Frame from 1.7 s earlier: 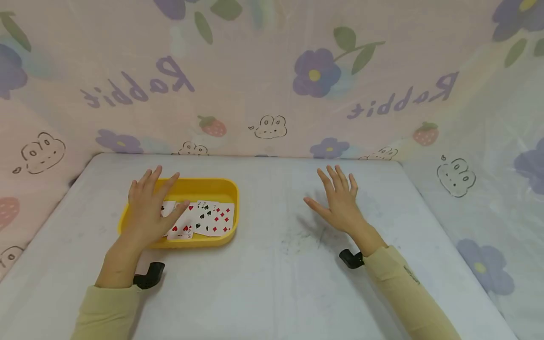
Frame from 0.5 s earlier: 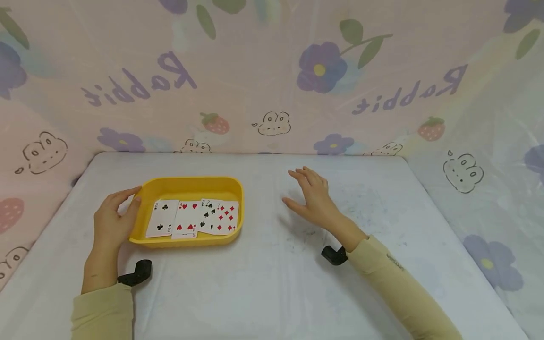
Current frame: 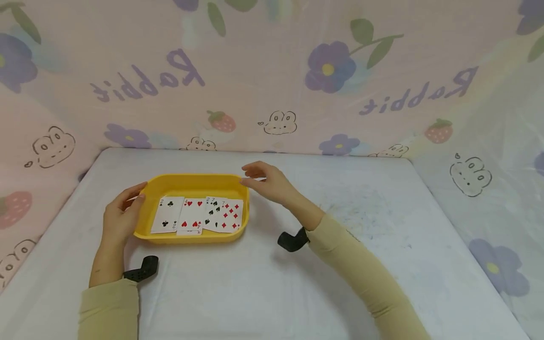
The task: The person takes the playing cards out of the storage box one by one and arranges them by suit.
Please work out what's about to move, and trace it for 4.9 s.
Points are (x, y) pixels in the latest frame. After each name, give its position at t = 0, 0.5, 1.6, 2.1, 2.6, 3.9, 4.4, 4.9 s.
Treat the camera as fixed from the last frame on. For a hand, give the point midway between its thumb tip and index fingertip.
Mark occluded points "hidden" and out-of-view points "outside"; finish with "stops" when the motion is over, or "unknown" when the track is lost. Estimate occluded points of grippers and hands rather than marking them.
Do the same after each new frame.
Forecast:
two of clubs playing card: (167, 214) (167, 214) (167, 214) (167, 214) (166, 216) (195, 184) (240, 174) (269, 179)
right hand: (242, 176) (199, 182) (165, 198) (169, 207) (168, 204) (196, 168) (241, 158) (271, 164)

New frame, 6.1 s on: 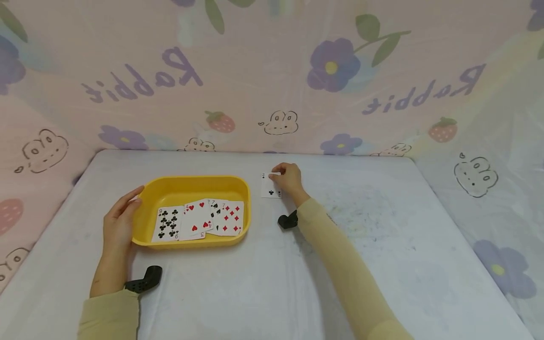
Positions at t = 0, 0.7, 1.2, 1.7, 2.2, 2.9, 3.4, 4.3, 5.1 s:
nine of clubs playing card: (167, 224) (167, 224) (167, 224) (167, 224) (167, 224) (167, 224) (164, 224) (169, 205) (208, 186)
right hand: (274, 174) (252, 159) (211, 162) (172, 188) (164, 203) (165, 212) (167, 213) (171, 188) (210, 168)

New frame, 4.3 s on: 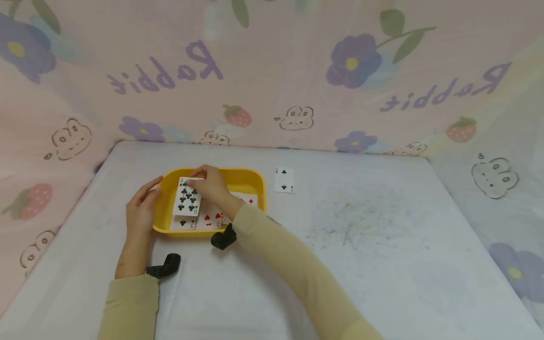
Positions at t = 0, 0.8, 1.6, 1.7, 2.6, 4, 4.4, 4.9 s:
nine of clubs playing card: (188, 196) (226, 179) (261, 178) (265, 180) (285, 206) stops
right hand: (189, 180) (227, 162) (263, 161) (266, 163) (284, 190) (274, 180) (251, 171) (213, 175)

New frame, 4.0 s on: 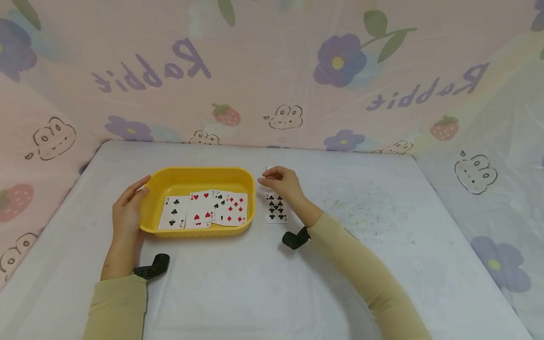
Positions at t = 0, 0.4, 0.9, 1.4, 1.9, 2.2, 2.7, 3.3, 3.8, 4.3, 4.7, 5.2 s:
three of clubs playing card: (174, 212) (174, 212) (174, 212) (174, 212) (174, 212) (174, 212) (174, 214) (174, 210) (172, 201) (198, 191) (223, 196) (259, 216)
right hand: (263, 178) (240, 170) (201, 174) (176, 189) (172, 197) (174, 203) (172, 212) (167, 197) (170, 183) (198, 172) (221, 176) (255, 196)

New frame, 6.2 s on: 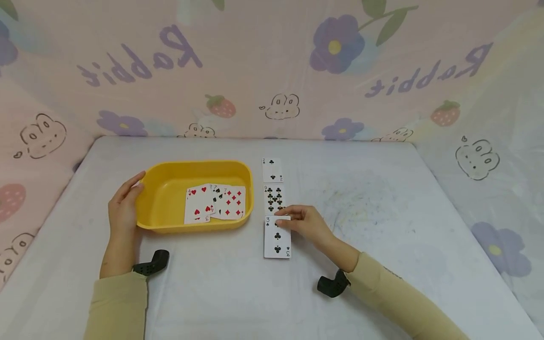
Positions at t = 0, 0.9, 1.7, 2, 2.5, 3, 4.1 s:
right hand: (278, 220) (279, 222) (264, 199) (245, 184) (206, 174) (193, 183) (197, 197)

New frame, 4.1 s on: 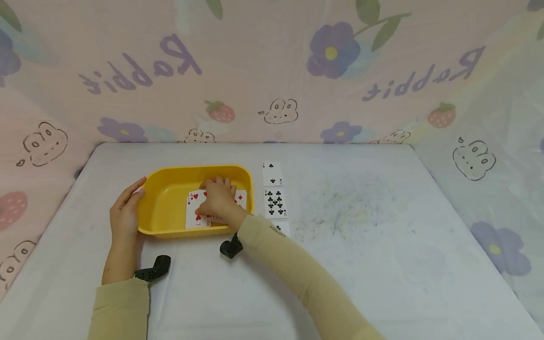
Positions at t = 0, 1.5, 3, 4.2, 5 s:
four of hearts playing card: (199, 206) (251, 173) (297, 174) stops
right hand: (198, 201) (252, 156) (298, 162) (242, 157) (200, 185)

